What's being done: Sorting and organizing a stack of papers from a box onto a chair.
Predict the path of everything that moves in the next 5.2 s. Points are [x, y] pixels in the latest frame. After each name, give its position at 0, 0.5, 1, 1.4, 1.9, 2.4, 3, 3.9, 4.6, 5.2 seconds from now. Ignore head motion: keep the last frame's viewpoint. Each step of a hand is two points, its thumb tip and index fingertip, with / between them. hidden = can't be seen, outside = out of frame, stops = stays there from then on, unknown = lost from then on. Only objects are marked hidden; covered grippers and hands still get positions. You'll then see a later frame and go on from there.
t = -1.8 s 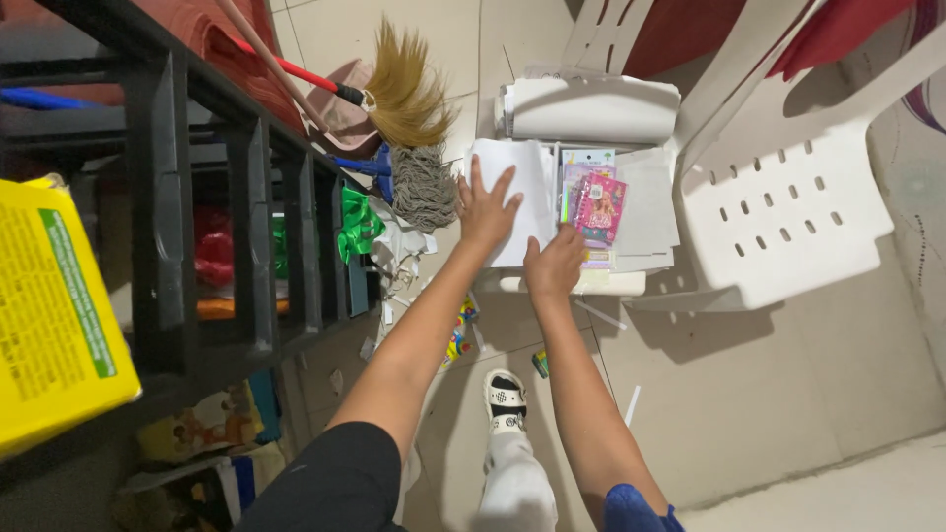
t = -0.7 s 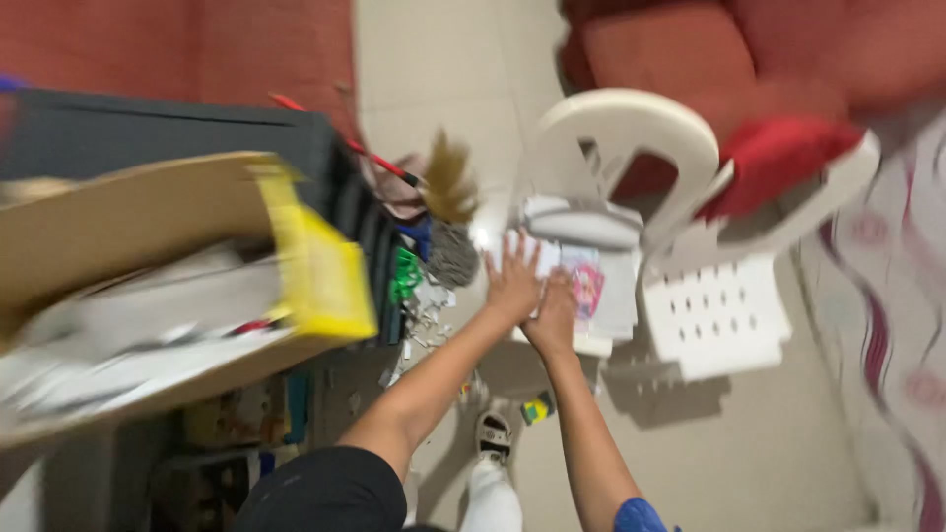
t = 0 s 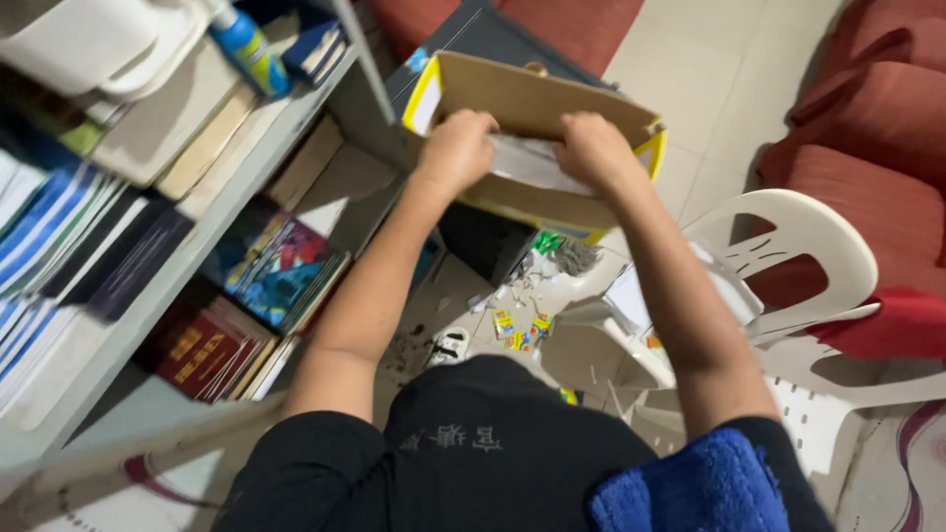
yellow cardboard box: [532, 145] [535, 132] [535, 132] [541, 131] [558, 149] [547, 102] [593, 107] [563, 104] [589, 76] [630, 84]
pile of torn greyish papers: [529, 163] [489, 140] [493, 144] [506, 148] [518, 156] hidden hidden hidden [513, 136] [504, 119]
left hand: [495, 142]/[496, 125] [503, 161]/[509, 137] [516, 186]/[508, 168] [497, 190]/[505, 192] [506, 204]/[505, 210] [524, 123]/[522, 105] [541, 55]/[560, 61] [496, 114]/[519, 123] [477, 114]/[467, 116] [485, 116]/[436, 124]
right hand: [556, 143]/[557, 133] [520, 197]/[523, 156] [531, 192]/[523, 170] [550, 203]/[546, 154] [556, 197]/[570, 164] [592, 96]/[611, 85] [653, 132]/[641, 118] [560, 85]/[579, 42] [612, 19]/[630, 18] [683, 38]/[672, 36]

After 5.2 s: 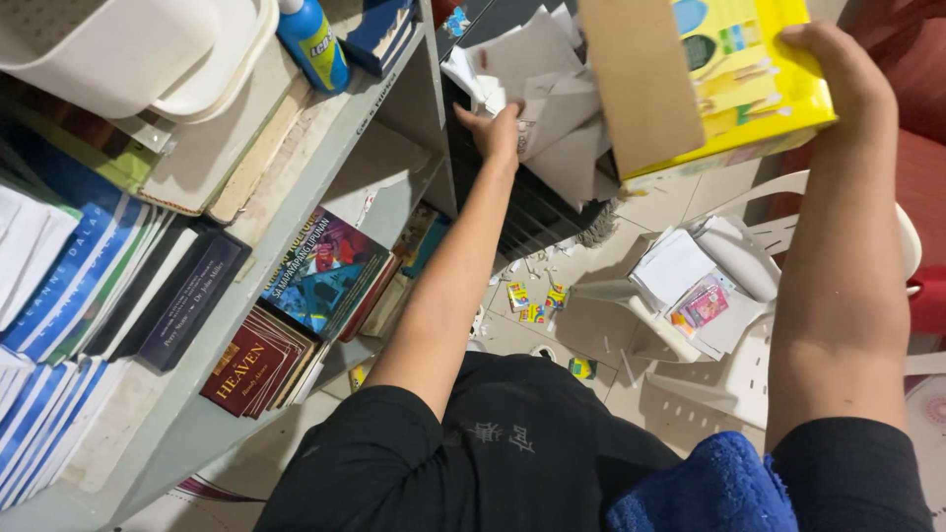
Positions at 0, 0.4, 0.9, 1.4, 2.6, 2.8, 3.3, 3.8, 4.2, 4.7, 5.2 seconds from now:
yellow cardboard box: [702, 81] [733, 92] [757, 96] [786, 102] [752, 153] [743, 153] [732, 172] [725, 180] [752, 189] [787, 204] [751, 202]
pile of torn greyish papers: [535, 100] [542, 96] [532, 96] [557, 93] [558, 122] [564, 133] [648, 217] stops
bunch of crumpled white papers: hidden hidden hidden [725, 52] [788, 170] [785, 179] [933, 237] [915, 273] [907, 290] outside [604, 121]
left hand: [518, 102]/[455, 105] [518, 94]/[457, 92] [582, 145]/[579, 114] [601, 115]/[596, 80] [564, 173]/[527, 145] [561, 159]/[525, 109] [741, 144]/[718, 59] [724, 164]/[727, 89] [726, 163]/[759, 77] [652, 116]/[664, 89] [560, 116]/[538, 47]
right hand: [788, 39]/[768, 29] [830, 46]/[803, 37] unknown

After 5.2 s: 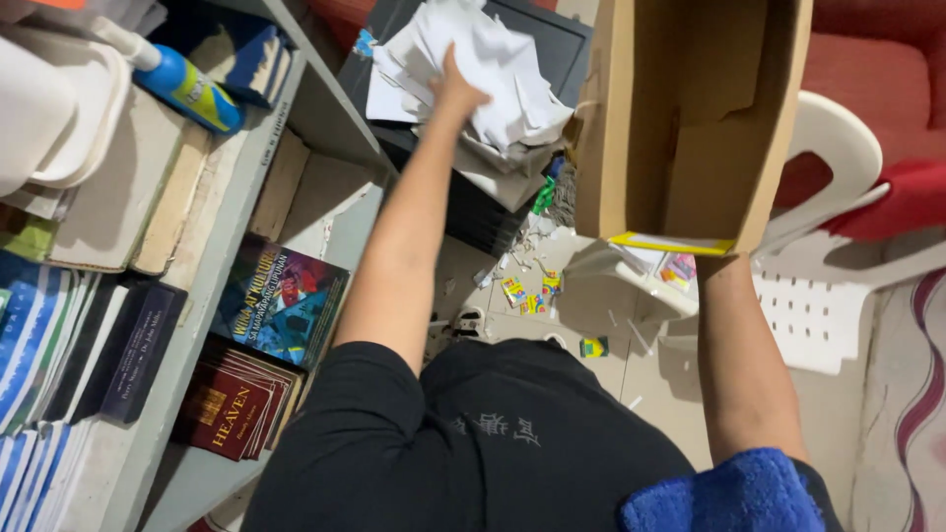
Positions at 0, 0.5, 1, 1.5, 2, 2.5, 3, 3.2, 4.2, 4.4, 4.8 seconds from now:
yellow cardboard box: [692, 126] [676, 61] [587, 50] [637, 65] [694, 10] [649, 26] [783, 78] [765, 126] [746, 190] [810, 229] [827, 324]
bunch of crumpled white papers: [488, 81] [478, 59] [435, 65] stops
left hand: [491, 95]/[451, 36] [542, 35]/[521, 23] [559, 24]/[575, 26] [537, 41]/[542, 49] outside/[525, 7] outside [645, 58]/[664, 63] [665, 109]/[660, 113] [712, 235]/[742, 239] [761, 306]/[810, 284] [773, 342]/[795, 313]
right hand: [779, 154]/[753, 144] [798, 24]/[750, 12] outside [641, 84]/[607, 71] [646, 55]/[629, 34] [675, 33]/[634, 25] [802, 140]/[777, 114] [833, 187]/[805, 165] [738, 282]/[735, 276] [745, 312]/[742, 308] [737, 347]/[739, 342]

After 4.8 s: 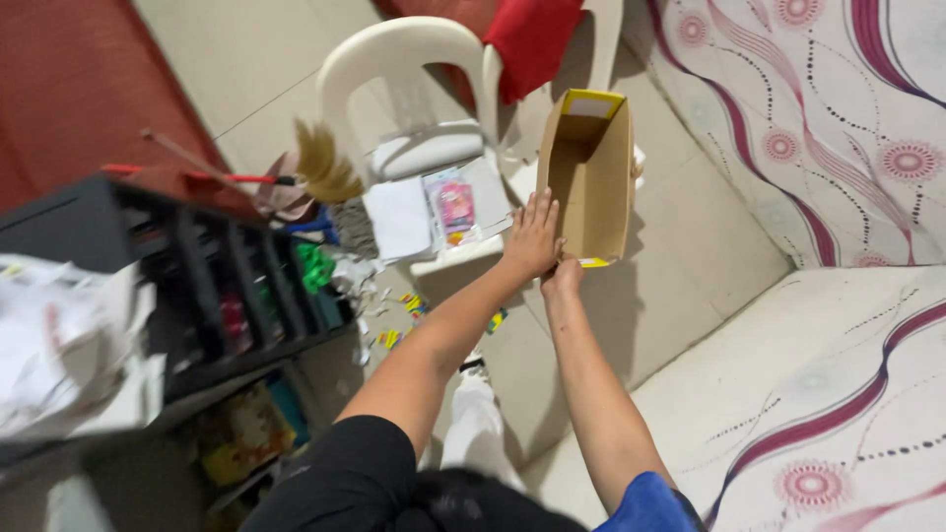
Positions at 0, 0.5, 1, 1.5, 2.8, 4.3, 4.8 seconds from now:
yellow cardboard box: [587, 177] [576, 163] [533, 190] stops
bunch of crumpled white papers: [47, 332] [47, 332] [47, 332] [47, 332] [47, 332] [47, 332] outside
short red pencil: [52, 325] [52, 325] [52, 325] [52, 325] outside [329, 245] hidden
left hand: [562, 241]/[551, 200] [555, 221]/[549, 192] [550, 245]/[551, 195] [283, 280]/[192, 224] outside [250, 338]/[241, 302] outside
right hand: [563, 247]/[560, 239] [568, 216]/[551, 218] [549, 235]/[594, 201] [287, 258]/[276, 174] outside [293, 274]/[298, 258] outside

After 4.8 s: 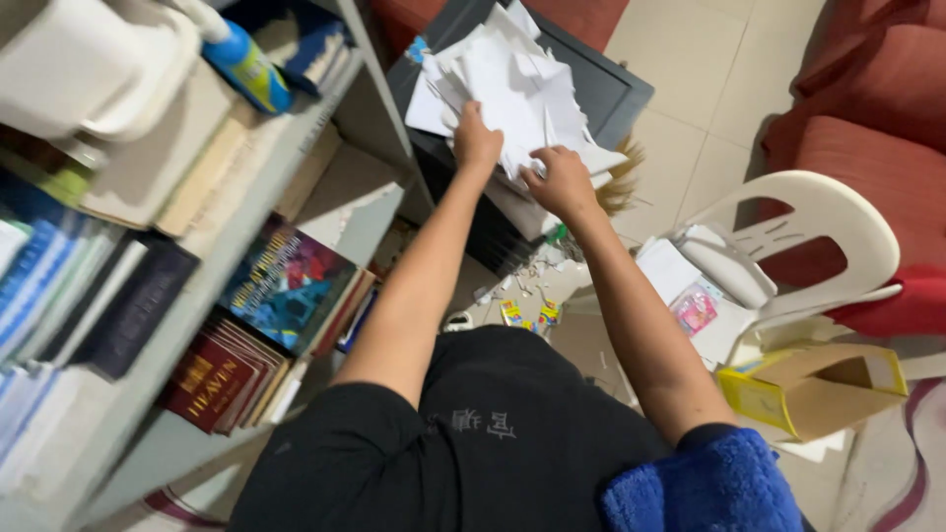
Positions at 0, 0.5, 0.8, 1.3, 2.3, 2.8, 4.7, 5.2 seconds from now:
bunch of crumpled white papers: [510, 96] [497, 105] [475, 98] [475, 135] [475, 135] [521, 114] [524, 97] [524, 97]
creased white paper sheet: [514, 100] [521, 104] [529, 70] [524, 92] [568, 107] [684, 152] [733, 156] [848, 234]
creased white paper sheet: hidden hidden hidden hidden hidden [529, 103] hidden [759, 223]
left hand: [497, 128]/[471, 98] [515, 133]/[513, 119] [503, 111]/[500, 109] [528, 113]/[523, 99] [533, 46]/[530, 13] [494, 120]/[484, 111] unknown
right hand: [525, 168]/[534, 151] [533, 123]/[548, 134] [558, 114]/[557, 100] [589, 109]/[591, 107] [601, 86]/[607, 94] [726, 174]/[735, 163] [768, 189]/[781, 183] [797, 266]/[816, 239]

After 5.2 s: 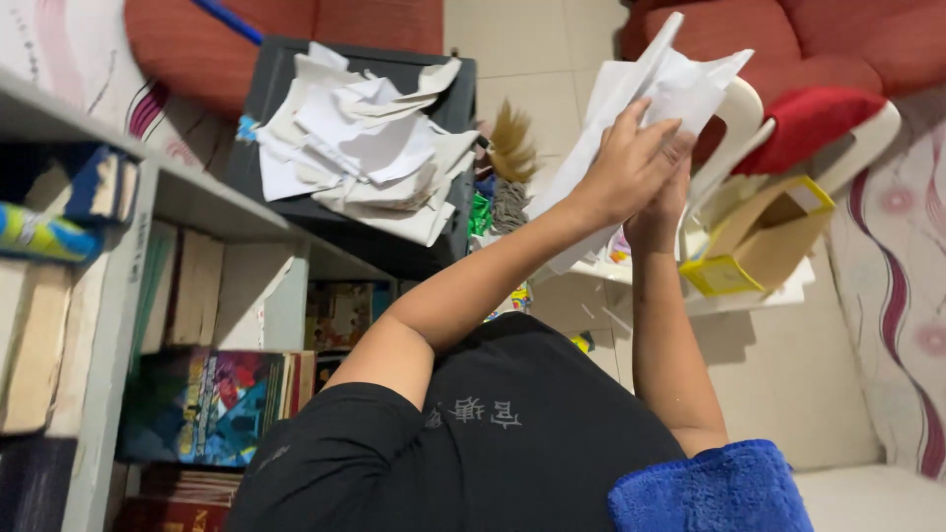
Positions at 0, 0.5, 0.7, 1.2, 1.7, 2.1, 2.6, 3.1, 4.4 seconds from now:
creased white paper sheet: [687, 111] [746, 146] [717, 184] [740, 177] [712, 183] [680, 186] [737, 165] [731, 118] [732, 103]
creased white paper sheet: [613, 140] [670, 186] [688, 194] [716, 174] [676, 207] [667, 185] [712, 165] [719, 127] [722, 110]
left hand: [682, 152]/[670, 122] [641, 132]/[653, 130] [649, 154]/[664, 142] [639, 138]/[635, 139] [658, 169]/[671, 174] [632, 150]/[633, 146] [669, 126]/[672, 129] [654, 95]/[678, 78] [648, 106]/[654, 78]
right hand: [668, 158]/[672, 125] [715, 186]/[725, 149] [730, 184]/[734, 150] [765, 179]/[781, 150] [733, 191]/[726, 158] [730, 197]/[741, 175] [779, 187]/[803, 192] [821, 121]/[854, 121] [766, 148]/[788, 119]

